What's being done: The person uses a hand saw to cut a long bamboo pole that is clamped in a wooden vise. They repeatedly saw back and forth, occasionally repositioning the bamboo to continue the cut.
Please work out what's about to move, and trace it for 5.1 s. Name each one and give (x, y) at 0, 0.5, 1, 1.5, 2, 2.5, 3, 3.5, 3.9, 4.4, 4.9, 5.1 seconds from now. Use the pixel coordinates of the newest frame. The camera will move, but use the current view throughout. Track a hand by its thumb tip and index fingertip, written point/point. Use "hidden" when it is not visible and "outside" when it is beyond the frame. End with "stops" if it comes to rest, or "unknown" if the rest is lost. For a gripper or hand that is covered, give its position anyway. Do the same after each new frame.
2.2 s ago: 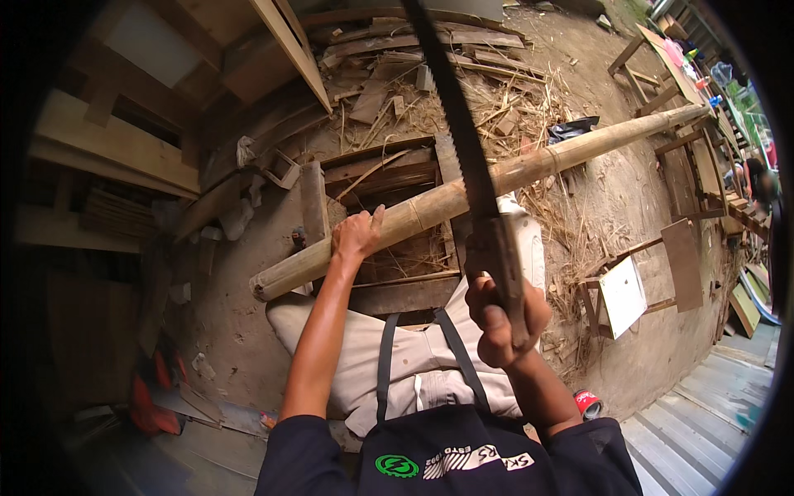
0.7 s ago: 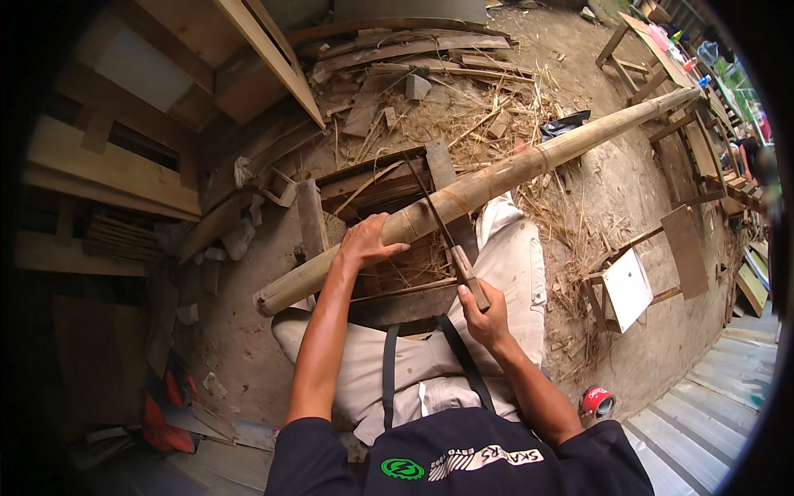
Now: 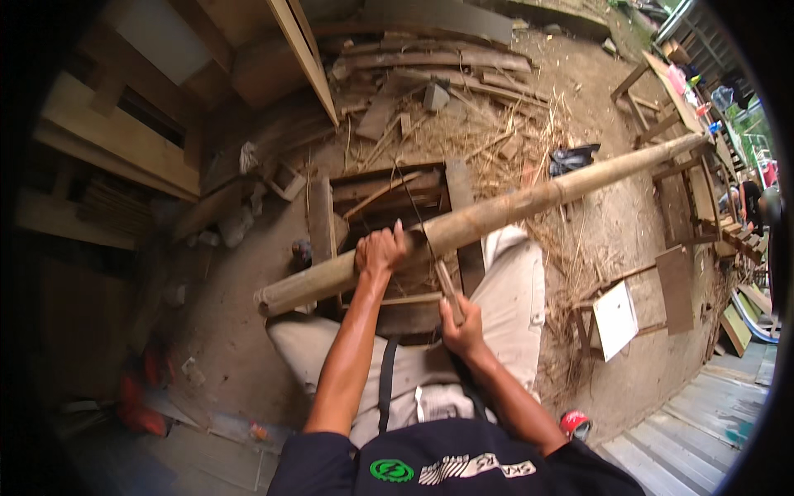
hand saw with wooden handle: (431, 248) (435, 243) (434, 245) (450, 258) (440, 265) (433, 240) (464, 287) (499, 258) (457, 185) (443, 184) (448, 185) (465, 173)
long bamboo pole: (478, 219) (478, 217) (479, 218) (482, 226) (476, 235) (470, 236) (479, 229) (508, 227) (504, 225) (506, 219) (512, 216) (510, 223)
left hand: (398, 220)/(388, 239) (394, 217)/(388, 234) (392, 217)/(386, 232) (404, 231)/(392, 246) (404, 239)/(398, 256) (406, 235)/(400, 256) (409, 219)/(396, 241) (412, 264)/(365, 257) (408, 255)/(364, 252) (396, 254)/(365, 254) (390, 244)/(365, 247) (395, 263)/(370, 255)
right hand: (445, 293)/(444, 306) (452, 288)/(453, 300) (451, 290)/(454, 302) (466, 318)/(468, 328) (454, 312)/(455, 323) (451, 296)/(452, 309) (479, 354)/(480, 363) (476, 300)/(484, 303) (432, 245)/(447, 244) (423, 262)/(435, 255) (425, 263)/(435, 251) (439, 233)/(453, 228)

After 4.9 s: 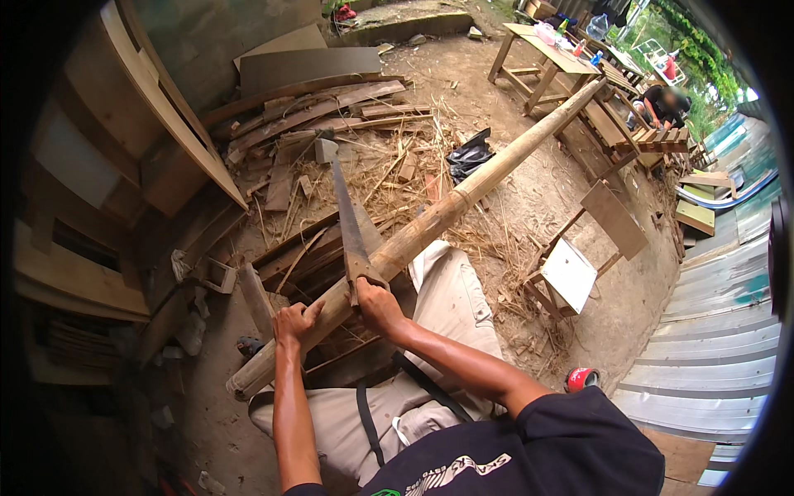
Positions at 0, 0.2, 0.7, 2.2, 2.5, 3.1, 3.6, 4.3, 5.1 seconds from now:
hand saw with wooden handle: (351, 231) (362, 214) (352, 228) (427, 265) (410, 283) (403, 275) (404, 270) (400, 273) (432, 296)
long bamboo pole: (419, 233) (419, 240) (427, 244) (441, 237) (441, 237) (462, 220) (442, 231) (453, 222) (439, 223)
left hand: (323, 302)/(304, 313) (333, 317)/(310, 318) (336, 317)/(315, 319) (374, 278)/(345, 275) (371, 258)/(349, 274) (357, 247)/(345, 269) (362, 249)/(349, 267) (360, 244)/(346, 263) (385, 269)/(358, 255)
right hand: (359, 306)/(363, 293) (360, 276)/(370, 267) (359, 276)/(376, 261) (443, 310)/(439, 309) (437, 335)/(431, 335) (407, 324)/(413, 307) (421, 317)/(424, 322) (413, 302)/(412, 302) (455, 353)/(457, 348)

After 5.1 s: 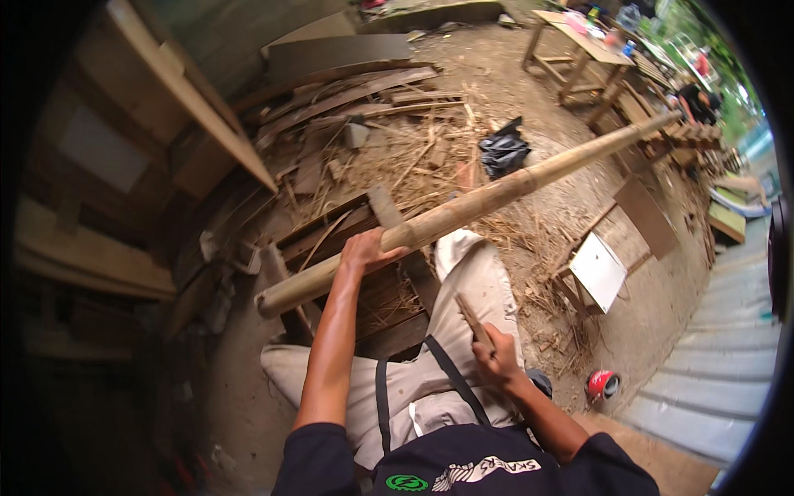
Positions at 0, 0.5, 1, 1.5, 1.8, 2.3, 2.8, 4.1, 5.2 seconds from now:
hand saw with wooden handle: (452, 283) (473, 309) (477, 312) (477, 316) (475, 316) (474, 320) (474, 324) (463, 319) (451, 293)
left hand: (408, 253)/(382, 238) (403, 239)/(376, 237) (399, 230)/(374, 232) (390, 221)/(373, 236) (388, 221)/(369, 240) (385, 221)/(370, 240) (387, 223)/(369, 243) (397, 251)/(370, 239) (401, 255)/(370, 244)
right hand: (471, 344)/(474, 339) (512, 379)/(515, 375) (549, 357)/(530, 374) (550, 358)/(536, 372) (552, 356)/(539, 371) unknown

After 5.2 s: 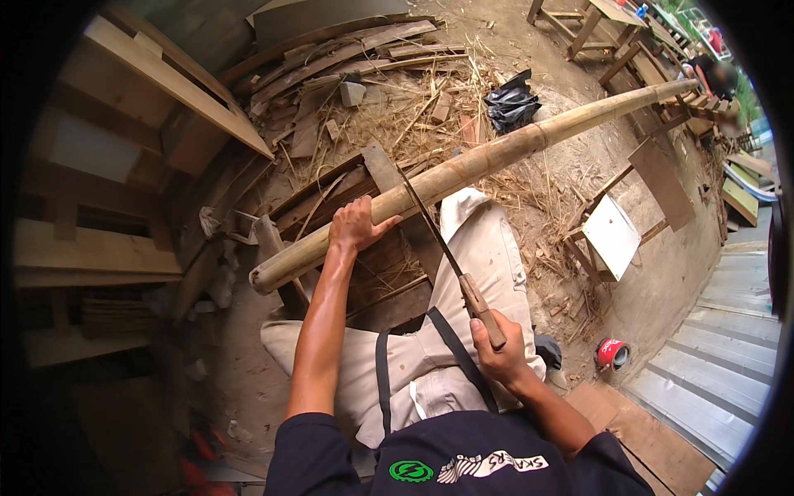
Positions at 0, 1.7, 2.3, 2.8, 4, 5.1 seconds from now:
hand saw with wooden handle: (453, 264) (439, 255) (446, 266) (449, 256) (413, 201) (441, 184)
long bamboo pole: (469, 166) (469, 172) (468, 174) (460, 183) stops
left hand: (400, 220)/(368, 208) (375, 195)/(368, 210) (384, 198)/(372, 210) (385, 203)/(377, 218) (380, 208)/(374, 217) (379, 203)/(372, 215)
right hand: (474, 325)/(479, 334) (454, 294)/(464, 312) (471, 325)/(477, 341) (476, 326)/(481, 341) (439, 256)/(445, 273) (454, 236)/(457, 259)

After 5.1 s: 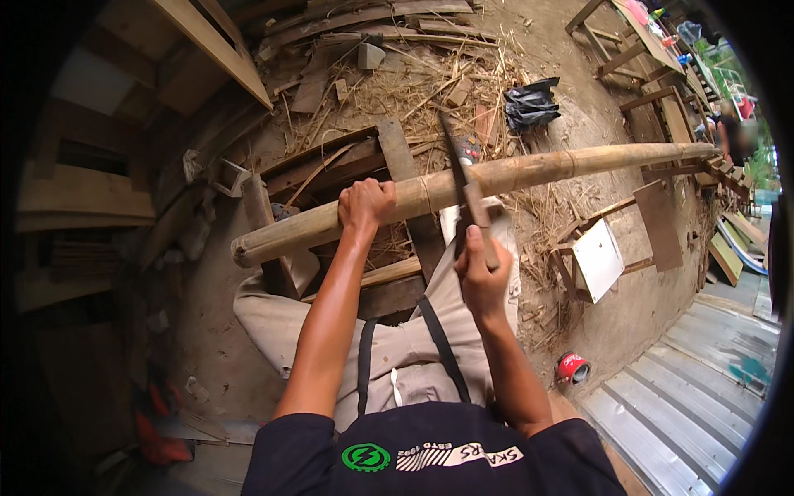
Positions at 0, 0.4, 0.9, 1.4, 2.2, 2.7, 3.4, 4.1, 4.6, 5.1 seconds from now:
hand saw with wooden handle: (464, 186) (446, 231) (462, 288) (479, 308) (457, 279) (463, 296) (429, 221) (448, 235) (447, 241) (438, 222)
long bamboo pole: (478, 180) (480, 173) (475, 174) (477, 184) (477, 193) (475, 188) (477, 188) (472, 204) (477, 201) (474, 196)
left hand: (384, 184)/(373, 193) (384, 174)/(369, 182) (384, 172)/(372, 181) (387, 187)/(375, 195) (394, 192)/(381, 205) (386, 180)/(377, 196) (381, 183)/(376, 193) (394, 209)/(389, 210) (394, 197)/(384, 213) (390, 192)/(379, 208)
right hand: (466, 243)/(463, 266) (463, 291)/(461, 312) (465, 368)/(464, 376) (489, 387)/(496, 395) (471, 344)/(469, 358) (468, 363)/(466, 369) (440, 281)/(442, 298) (466, 299)/(464, 317) (458, 276)/(457, 298) (452, 279)/(452, 296)

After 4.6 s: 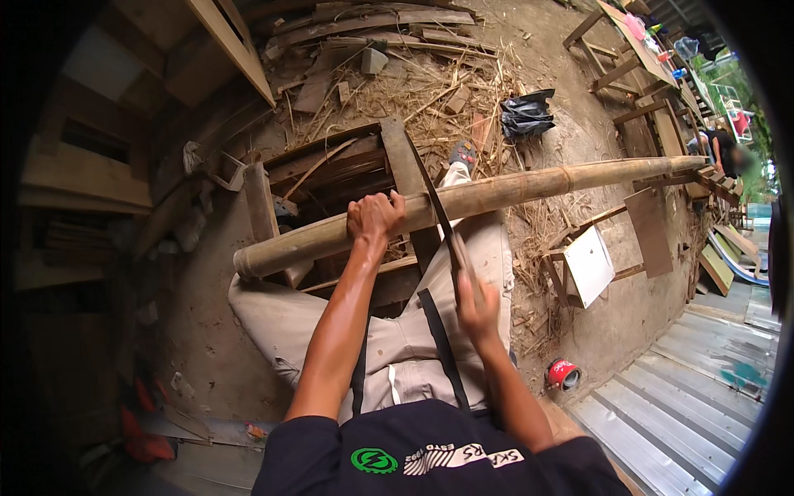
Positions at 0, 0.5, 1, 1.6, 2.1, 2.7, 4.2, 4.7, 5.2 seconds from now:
hand saw with wooden handle: (447, 228) (437, 214) (434, 211) (437, 220) (421, 198) (446, 233) (464, 211) (448, 242) (436, 214)
long bamboo pole: (474, 198) (471, 194) (477, 192) (495, 186) (462, 183) (475, 180) (482, 184) (472, 185) (471, 182)
left hand: (394, 191)/(382, 207) (390, 186)/(378, 202) (388, 186)/(375, 202) (398, 201)/(387, 194) (391, 197)/(380, 191) (393, 177)/(375, 189) (386, 183)/(375, 192) (389, 182)/(376, 196) (387, 176)/(375, 190)
right hand: (457, 261)/(455, 285) (449, 269)/(449, 287) (444, 266)/(443, 283) (439, 263)/(441, 260) (412, 256)/(418, 256) (460, 287)/(454, 300) (480, 281)/(472, 297) (463, 296)/(459, 310) (453, 261)/(447, 282)

